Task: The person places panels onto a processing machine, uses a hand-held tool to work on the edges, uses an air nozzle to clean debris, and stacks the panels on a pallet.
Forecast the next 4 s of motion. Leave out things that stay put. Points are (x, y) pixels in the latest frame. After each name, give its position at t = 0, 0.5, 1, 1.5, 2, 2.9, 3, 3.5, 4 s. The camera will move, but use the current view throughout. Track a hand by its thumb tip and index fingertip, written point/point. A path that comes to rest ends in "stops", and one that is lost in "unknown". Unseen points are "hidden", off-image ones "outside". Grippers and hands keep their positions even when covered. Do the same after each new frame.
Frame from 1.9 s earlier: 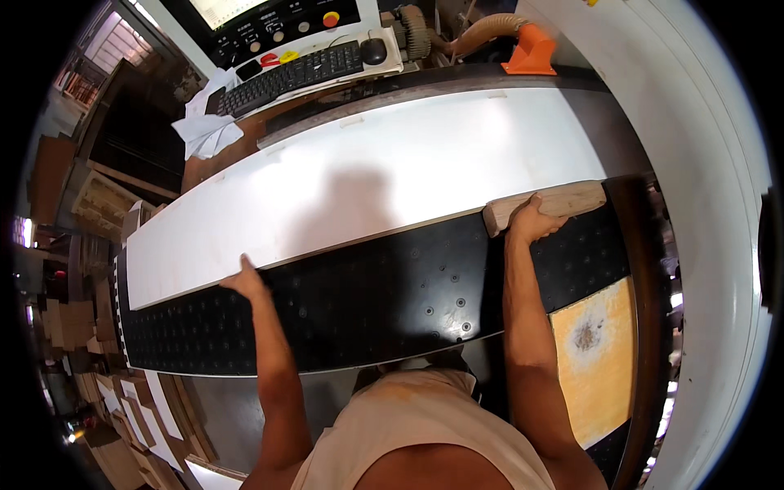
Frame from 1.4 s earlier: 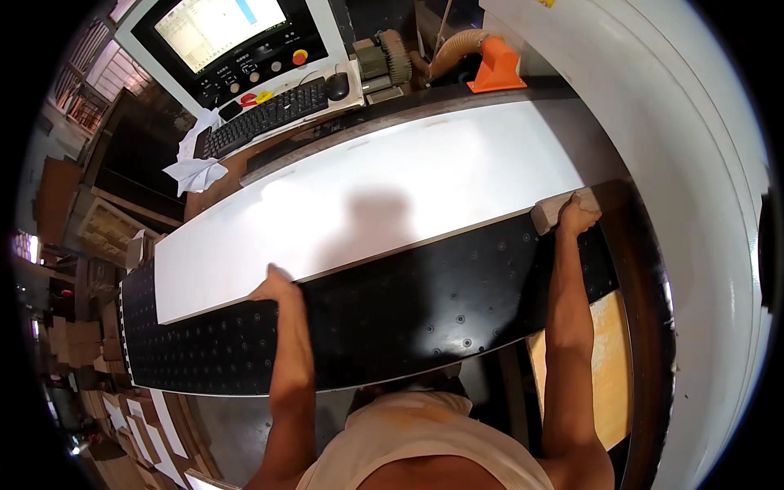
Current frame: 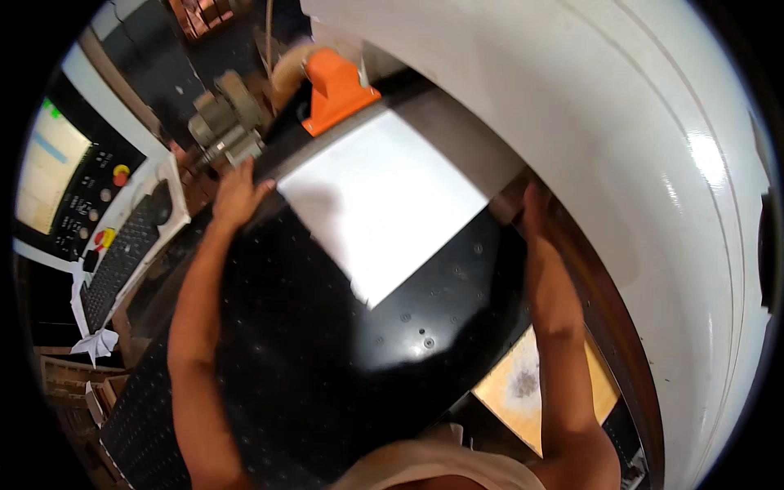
wooden push block: (512, 200) (515, 190) (535, 175) (390, 265) (269, 449) outside stops
yellow air blow gun: hidden hidden hidden hidden hidden (335, 468) (335, 468) (355, 465) (483, 484)
left hand: (272, 182)/(248, 156) (256, 188)/(237, 159) (262, 176)/(241, 151) (303, 261)/(269, 230) (243, 450)/(218, 434) (243, 445)/(221, 426) (241, 443)/(219, 425) (227, 458)/(210, 440) (234, 457)/(219, 438)
right hand: (530, 168)/(543, 165) (533, 158)/(535, 153) (542, 141)/(540, 133) (391, 255)/(418, 222) (297, 453)/(291, 435) outside outside (347, 443)/(353, 437) (494, 468)/(487, 466)

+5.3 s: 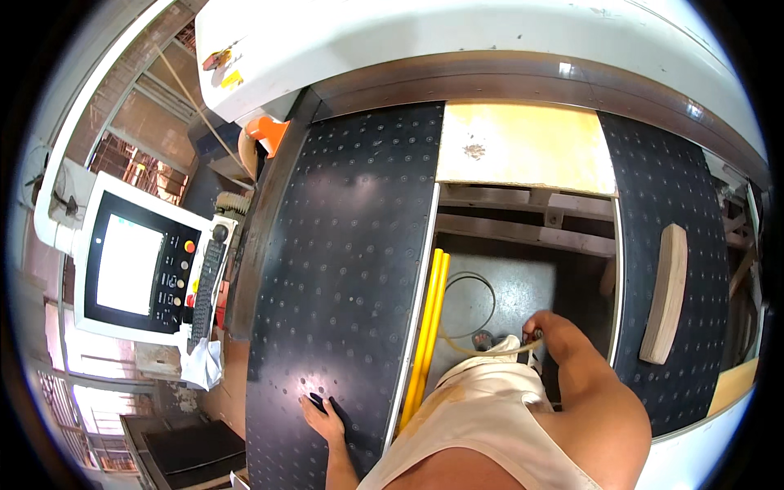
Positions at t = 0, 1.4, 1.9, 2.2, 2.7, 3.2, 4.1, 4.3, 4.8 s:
yellow air blow gun: (534, 331) (543, 214) (424, 251) (362, 235) (319, 245) (245, 199) (291, 197) (348, 228) (312, 236)
left hand: (325, 403)/(304, 399) (333, 390)/(311, 386) (340, 384)/(319, 379) (341, 388)/(319, 379) (297, 409)/(283, 411) stops
right hand: (523, 334)/(523, 338) (536, 208)/(542, 215) (441, 237)/(450, 226) (384, 213)/(402, 198) (346, 219)/(366, 201) (266, 186)/(278, 174) (309, 184)/(325, 169) (367, 211)/(384, 197) (334, 218)/(352, 203)

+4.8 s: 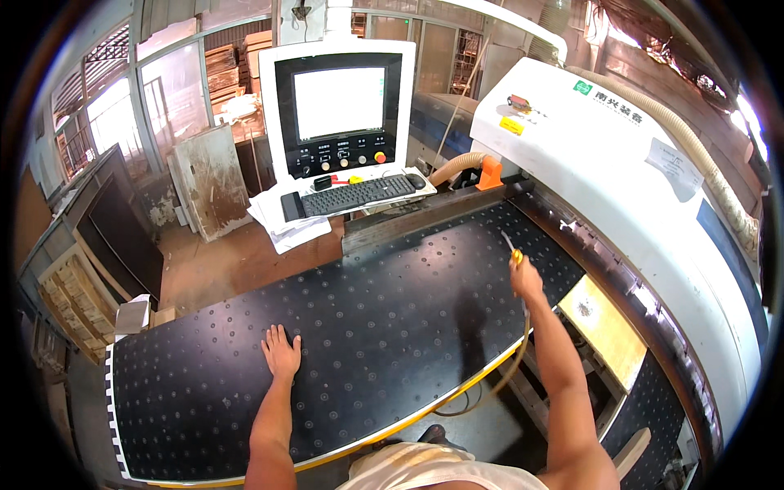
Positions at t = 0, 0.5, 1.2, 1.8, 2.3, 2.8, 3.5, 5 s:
yellow air blow gun: (517, 257) (512, 240) (481, 150) (500, 174) (534, 344) (470, 385) hidden hidden
left hand: (296, 338)/(278, 326) (295, 338)/(277, 326) (299, 339)/(279, 328) (302, 337)/(282, 326) (293, 341)/(276, 330) (349, 338)/(335, 319) (486, 246)/(478, 231) (492, 247)/(484, 231)
right hand: (512, 261)/(522, 264) (507, 244)/(517, 248) (477, 156)/(486, 155) (501, 182)/(509, 179) (531, 344)/(533, 340) (466, 383)/(466, 380) (574, 243)/(576, 243) (559, 218)/(555, 218)

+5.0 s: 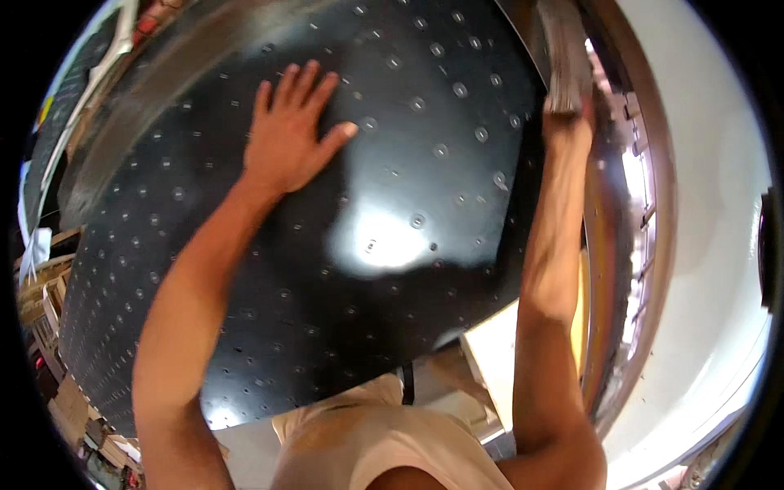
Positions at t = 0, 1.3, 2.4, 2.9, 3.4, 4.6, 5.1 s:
yellow air blow gun: hidden hidden (476, 363) (563, 223) (628, 219) (420, 389) (202, 411)
left hand: (344, 122)/(330, 71) (127, 381)/(113, 378) (150, 362)/(128, 340) (114, 289)/(93, 267) (112, 290)/(92, 270) (241, 388)/(233, 372) (260, 422)/(259, 400)
right hand: (586, 91)/(577, 81) (165, 384)/(156, 361) (492, 367)/(473, 348) (541, 222)/(554, 216) (612, 212)/(622, 219) (417, 387)/(418, 379) (250, 446)/(238, 404)

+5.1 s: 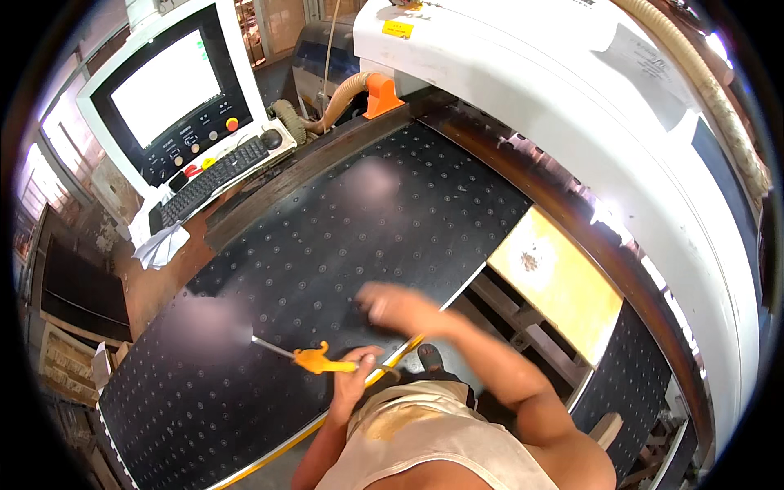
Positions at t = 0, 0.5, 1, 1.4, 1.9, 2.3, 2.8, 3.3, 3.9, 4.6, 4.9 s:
long white panel: hidden (460, 127) (418, 145) (408, 151) (430, 148) (414, 152) stops
yellow air blow gun: (317, 360) (322, 336) (330, 341) (341, 340) (351, 323) (460, 237) (481, 262) (509, 308) (497, 339) (490, 396) (481, 361)
left hand: (373, 360)/(373, 345) (365, 340)/(342, 322) (371, 345)/(352, 323) (378, 351)/(360, 322) (386, 339)/(373, 315) (464, 300)/(451, 281) (245, 318)/(228, 309) (242, 327)/(224, 318) (237, 327)/(220, 318) (242, 326)/(225, 315) (238, 329)/(219, 319)
right hand: (374, 314)/(367, 298) (492, 171)/(490, 174) (428, 179)/(449, 178) (411, 192)/(433, 190) (422, 184)/(442, 190) (455, 240)/(448, 242) (475, 268)/(484, 268) (503, 318)/(503, 316) (485, 345)/(485, 351) (485, 398)/(490, 404) (474, 366)/(474, 369)

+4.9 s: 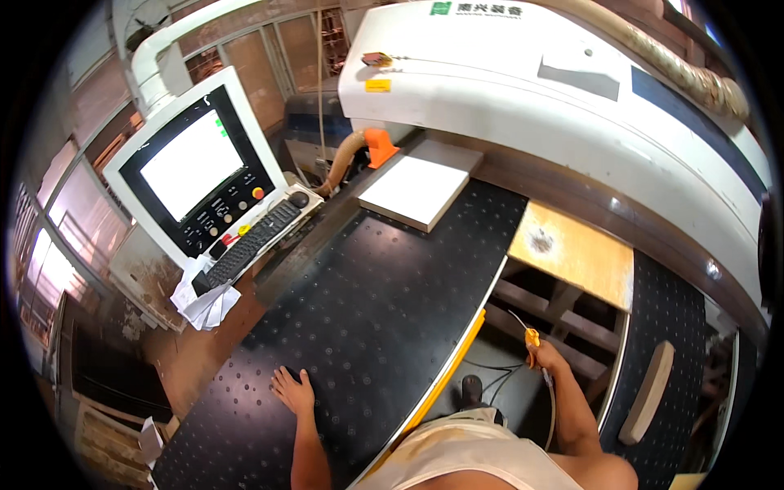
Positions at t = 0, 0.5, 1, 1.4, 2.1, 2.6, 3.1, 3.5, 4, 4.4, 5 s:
long white panel: (419, 184) (419, 184) (419, 184) (419, 184) (419, 184) (365, 246) (310, 316) (277, 349) (275, 353) (279, 355) (295, 349)
yellow air blow gun: (532, 339) (538, 276) (530, 296) (543, 294) (536, 223) (510, 212) (495, 283) (393, 386) (456, 363) (526, 282) (530, 331)
left hand: (302, 373)/(280, 368) (306, 371)/(283, 365) (305, 372)/(283, 366) (306, 371)/(283, 364) (346, 306)/(328, 308) (288, 377)/(276, 380) (257, 432)/(250, 426) (250, 444)/(243, 437) (252, 445)/(242, 438) (241, 430)/(227, 426) (209, 377)/(209, 375)
right hand: (528, 345)/(528, 349) (532, 280)/(532, 286) (523, 301)/(523, 305) (536, 296)/(537, 299) (529, 221)/(527, 238) (504, 212)/(506, 225) (487, 286)/(491, 293) (391, 396)/(405, 385) (452, 371)/(461, 370) (516, 283)/(520, 289) (519, 331)/(521, 340)

